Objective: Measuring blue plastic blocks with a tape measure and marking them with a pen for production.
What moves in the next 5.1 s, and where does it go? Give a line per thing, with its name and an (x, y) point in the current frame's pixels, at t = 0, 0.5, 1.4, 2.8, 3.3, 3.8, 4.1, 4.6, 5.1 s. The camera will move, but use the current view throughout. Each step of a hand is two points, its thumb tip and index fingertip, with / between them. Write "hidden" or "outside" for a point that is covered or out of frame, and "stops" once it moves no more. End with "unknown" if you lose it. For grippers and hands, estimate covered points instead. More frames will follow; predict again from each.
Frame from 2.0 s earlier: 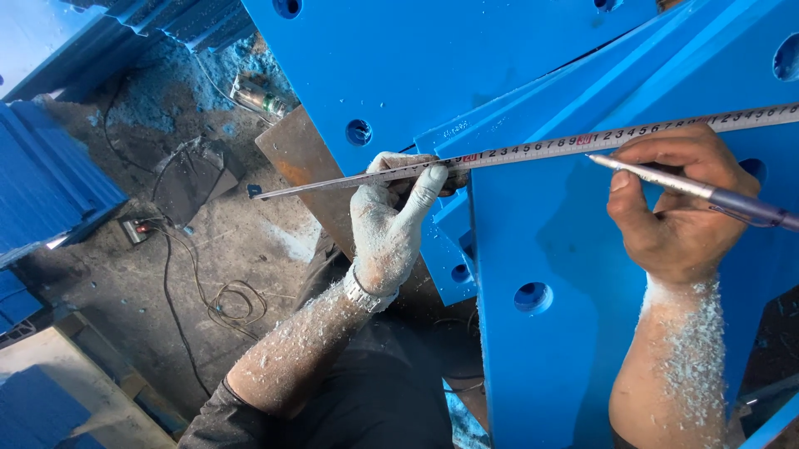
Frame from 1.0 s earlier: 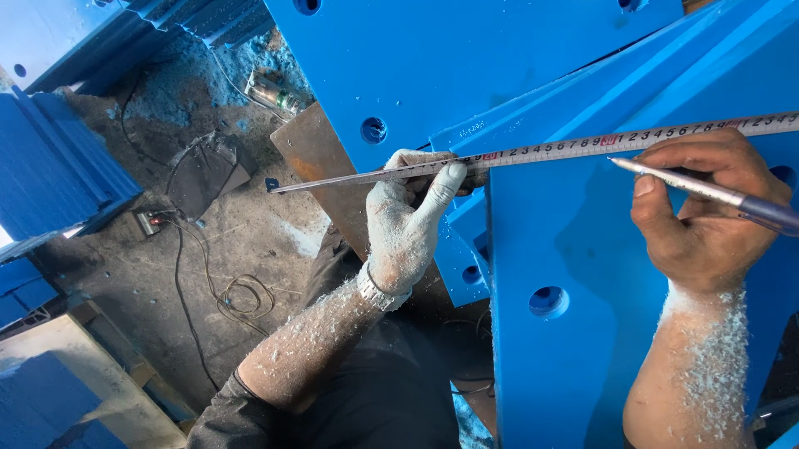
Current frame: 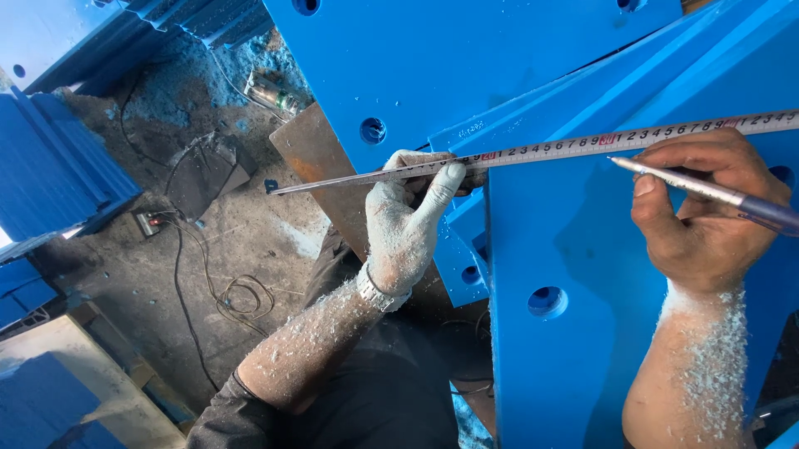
steel tape measure: (577, 146) (583, 141) (581, 139) (577, 105) (547, 71) (471, 56) outside outside hidden
purple and silver pen: (718, 195) (727, 199) (721, 194) (724, 187) (738, 185) (713, 355) (605, 410) (509, 442) outside
left hand: (458, 174)/(448, 169) (454, 174)/(444, 169) (449, 174)/(440, 169) (406, 159)/(402, 151) (363, 134)/(364, 130) (341, 140)/(355, 144) (369, 107)/(374, 121) (500, 335)/(494, 321) (340, 409)/(338, 398)
right hand: (632, 174)/(666, 163) (621, 173)/(648, 163) (614, 170)/(640, 161) (619, 167)/(644, 157) (642, 165)/(660, 155) (644, 306)/(653, 287) (598, 368)/(611, 354) (518, 431)/(529, 425) outside/(357, 441)

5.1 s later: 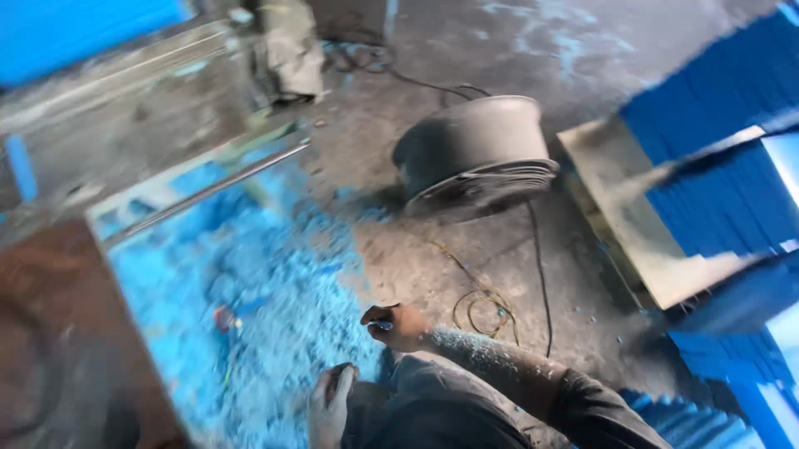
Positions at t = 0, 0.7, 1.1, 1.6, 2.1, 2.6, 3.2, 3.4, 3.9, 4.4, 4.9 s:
purple and silver pen: (381, 324) (513, 335) (424, 292) (496, 305) (521, 273) (572, 292) (586, 303) (551, 289) (500, 349) (366, 396) outside
long blue plastic strip: hidden hidden hidden hidden (619, 230) (600, 185) (667, 125) (659, 142) (511, 342) (367, 392) (232, 436)
white and green marker pen: hidden hidden hidden hidden (591, 318) (566, 292) (566, 294) (546, 290) (491, 323) (377, 365) (261, 428)
left hand: (345, 374)/(348, 370) (519, 179)/(518, 178) (543, 203)/(538, 200) (577, 231)/(569, 225) (587, 220)/(600, 225) (606, 172)/(614, 179) (678, 110)/(695, 86) (651, 113)/(659, 97) (498, 307)/(494, 306) (388, 353)/(388, 349) (276, 414)/(284, 412)
right hand: (375, 331)/(365, 323) (502, 322)/(492, 320) (411, 283)/(409, 280) (481, 301)/(473, 292) (503, 266)/(497, 263) (548, 283)/(543, 290) (560, 293)/(557, 292) (532, 289)/(531, 285) (480, 309)/(472, 304) (383, 352)/(381, 342) (265, 403)/(263, 397)

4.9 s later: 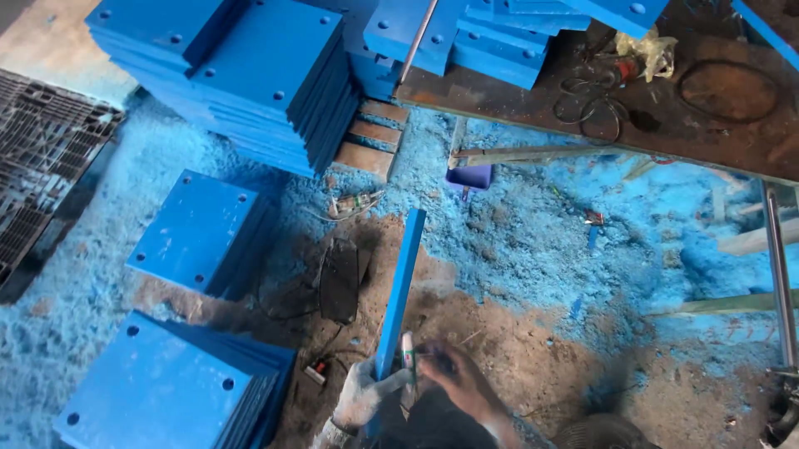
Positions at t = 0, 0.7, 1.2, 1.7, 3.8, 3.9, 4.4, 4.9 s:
purple and silver pen: (439, 362) (508, 89) (443, 55) outside stops
long blue plastic strip: (395, 312) (415, 95) (402, 48) (408, 11) outside (499, 12) (484, 7) (483, 17)
white and green marker pen: (408, 362) (433, 113) (423, 60) (418, 29) outside outside (540, 17) (544, 21)
left hand: (407, 375)/(400, 380) (433, 130)/(429, 142) (426, 69)/(421, 84) (421, 37)/(412, 54) (446, 11)/(434, 7) (442, 16)/outside outside outside
right hand: (426, 365)/(419, 354) (509, 139)/(509, 140) (441, 97)/(446, 101) (428, 46)/(430, 33) outside (544, 11)/outside (524, 56)/(536, 38) (527, 60)/(537, 44)

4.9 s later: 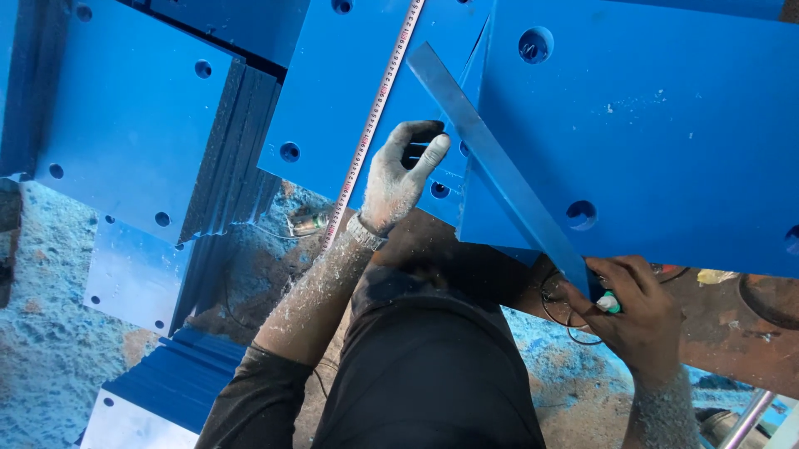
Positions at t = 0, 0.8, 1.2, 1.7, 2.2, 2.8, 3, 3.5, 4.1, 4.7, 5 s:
long blue plastic strip: (506, 178) (498, 169) (498, 169) (472, 37) (578, 33) (539, 134) (530, 152) (533, 160) (495, 154) (486, 179) (475, 197)
white and green marker pen: (607, 303) (642, 314) (656, 319) (688, 282) (421, 336) (567, 318) (547, 334) (637, 372) (591, 298) (608, 320) (628, 291)
blue plastic plate with holes: (649, 140) (655, 125) (624, 134) (591, 137) (520, 164) (468, 173) (464, 176) (514, 192) (515, 186) (457, 188) (457, 188)
left hand: (446, 145)/(435, 128) (475, 234)/(456, 217) (416, 106)/(381, 77) (489, 53)/(452, 5) (538, 42)/outside (527, 137)/(555, 109) (530, 153)/(560, 132) (526, 169)/(587, 146) (556, 272)/(558, 253) (517, 213)/(508, 121) (517, 259)/(509, 169)
right hand: (564, 292)/(591, 262) (798, 213)/(786, 219) (634, 298)/(659, 334) (650, 270)/(695, 288) (403, 329)/(405, 326) (549, 302)/(541, 295) (524, 317)/(521, 318) (643, 349)/(634, 342) (574, 312)/(565, 296) (570, 331)/(606, 298) (592, 279)/(615, 267)

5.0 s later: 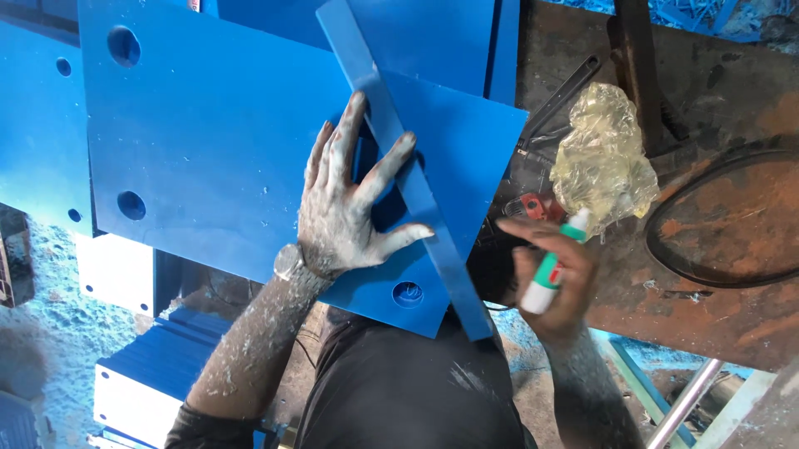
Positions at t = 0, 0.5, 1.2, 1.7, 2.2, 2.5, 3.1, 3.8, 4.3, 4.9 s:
long blue plastic strip: (404, 171) (386, 178) (424, 171) (419, 158) (426, 154) (427, 150) (429, 149) (428, 148) (431, 150) (417, 163)
white and green marker pen: (556, 263) (643, 238) (530, 304) (539, 298) (537, 304) (538, 303) (536, 300) (540, 294) (545, 290) (535, 270)
left hand: (439, 236)/(412, 138) (413, 240)/(395, 152) (463, 239)/(407, 123) (466, 243)/(399, 120) (466, 243)/(402, 120) (467, 241)/(403, 119) (466, 241)/(401, 116) (467, 241)/(402, 117) (472, 241)/(404, 118) (469, 227)/(407, 118)
right hand: (518, 252)/(539, 237) (609, 218)/(639, 204) (481, 315)/(511, 278) (495, 312)/(519, 272) (494, 318)/(519, 278) (493, 315)/(519, 275) (493, 314)/(516, 276) (493, 312)/(518, 273) (495, 309)/(521, 272) (484, 295)/(515, 244)

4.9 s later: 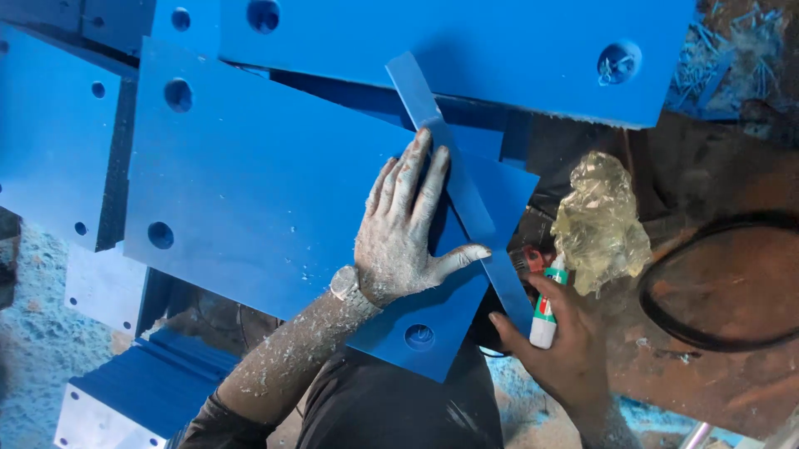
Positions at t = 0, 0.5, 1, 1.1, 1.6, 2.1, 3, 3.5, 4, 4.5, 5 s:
long blue plastic strip: (464, 200) (396, 196) (184, 210) (184, 210) (184, 210) (184, 210) (400, 263) (460, 278) (436, 237) (410, 175) (410, 175)
white and green marker pen: (549, 303) (559, 283) (554, 262) (546, 240) (698, 73) (659, 108) (522, 235) (548, 293) (512, 298) (295, 31) (341, 216)
blue plastic plate with holes: (318, 210) (296, 183) (109, 169) stops
blue plastic plate with white corner line: (462, 44) (462, 44) (462, 44) (462, 44) outside outside (280, 114) (285, 125) (179, 129) (50, 159) (71, 232)
left hand: (491, 257)/(443, 152) (243, 112)/(193, 72) outside outside outside outside (135, 59)/(156, 74) (124, 81)/(141, 99) (6, 144)/(32, 167) (37, 237)/(71, 263) (22, 260)/(52, 254)
right hand: (498, 324)/(531, 277) (517, 299)/(543, 270) (516, 245)/(564, 228) (521, 209)/(543, 209) (684, 42)/(720, 49) (625, 62)/(661, 80) (492, 207)/(530, 217) (510, 286)/(540, 270) (490, 265)/(509, 273) (267, 22)/(293, 11) (309, 192)/(336, 191)

